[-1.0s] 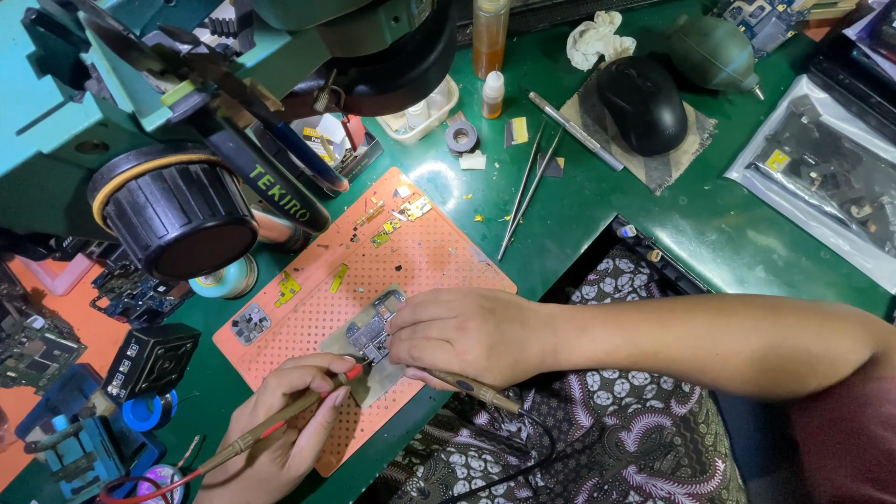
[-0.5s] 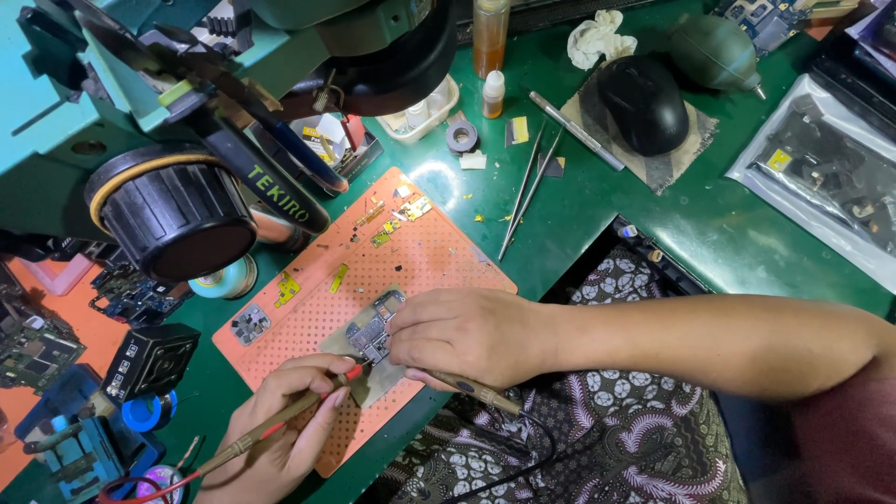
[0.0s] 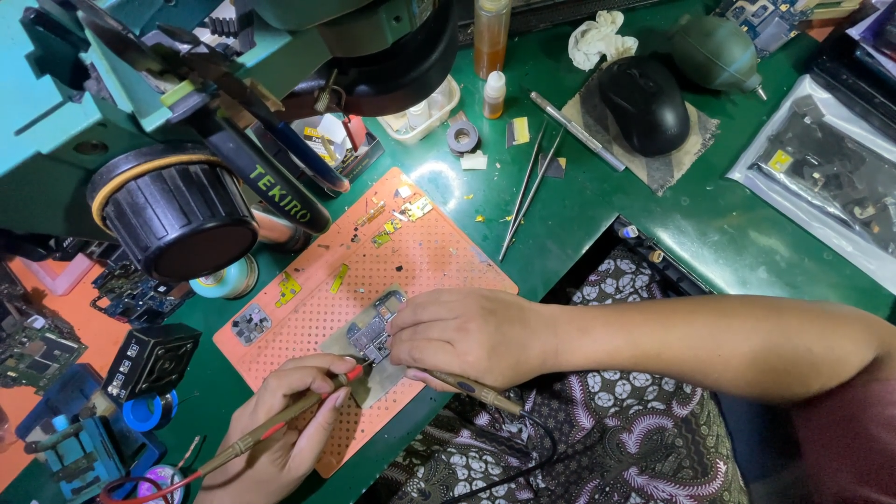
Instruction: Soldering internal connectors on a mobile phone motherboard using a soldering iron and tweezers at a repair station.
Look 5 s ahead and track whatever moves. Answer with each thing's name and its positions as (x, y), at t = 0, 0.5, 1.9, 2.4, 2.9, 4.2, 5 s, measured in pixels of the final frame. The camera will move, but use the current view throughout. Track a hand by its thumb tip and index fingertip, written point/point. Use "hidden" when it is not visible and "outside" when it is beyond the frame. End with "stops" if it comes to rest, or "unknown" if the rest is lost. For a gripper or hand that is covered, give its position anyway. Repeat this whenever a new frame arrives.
red multimeter probe: (287, 414) (287, 415) (285, 430) (287, 430) (299, 409) (297, 426) (304, 424)
black multimeter probe: (459, 382) (459, 382) (470, 389) (437, 337) stops
small phone motherboard: (377, 328) (377, 328) (377, 328) (376, 332) (370, 341) (384, 340) (392, 339)
left hand: (338, 394)/(331, 385) (337, 393)/(329, 385) (330, 404)/(338, 394) (302, 407)/(324, 401) (336, 389)/(320, 389) (322, 393)/(321, 393) (321, 397)/(314, 410)
right hand: (405, 374)/(395, 358) (405, 374)/(395, 358) (410, 385)/(381, 378) (399, 340)/(385, 318) (392, 347)/(384, 330) (403, 348)/(385, 322) (401, 350)/(393, 331)

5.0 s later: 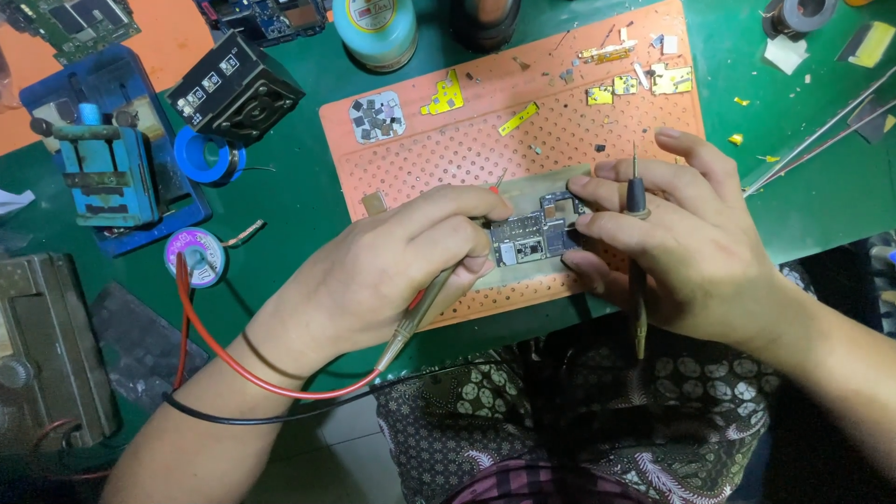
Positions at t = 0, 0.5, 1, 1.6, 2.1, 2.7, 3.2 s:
red multimeter probe: (435, 286) (442, 286) (442, 287) (441, 287) (442, 287) (483, 484) outside
black multimeter probe: (637, 263) (707, 299) (680, 297) (680, 297) (680, 297) (710, 464) outside
left hand: (465, 263)/(462, 277) (486, 256)/(473, 261) (469, 257)/(463, 271) (466, 260)/(462, 272) (470, 261)/(466, 269) (609, 479)/(615, 444) outside
right hand: (570, 254)/(586, 229) (640, 288)/(592, 248) (604, 283)/(586, 263) (604, 281)/(585, 266) (605, 282)/(584, 264) (617, 422)/(643, 414) outside

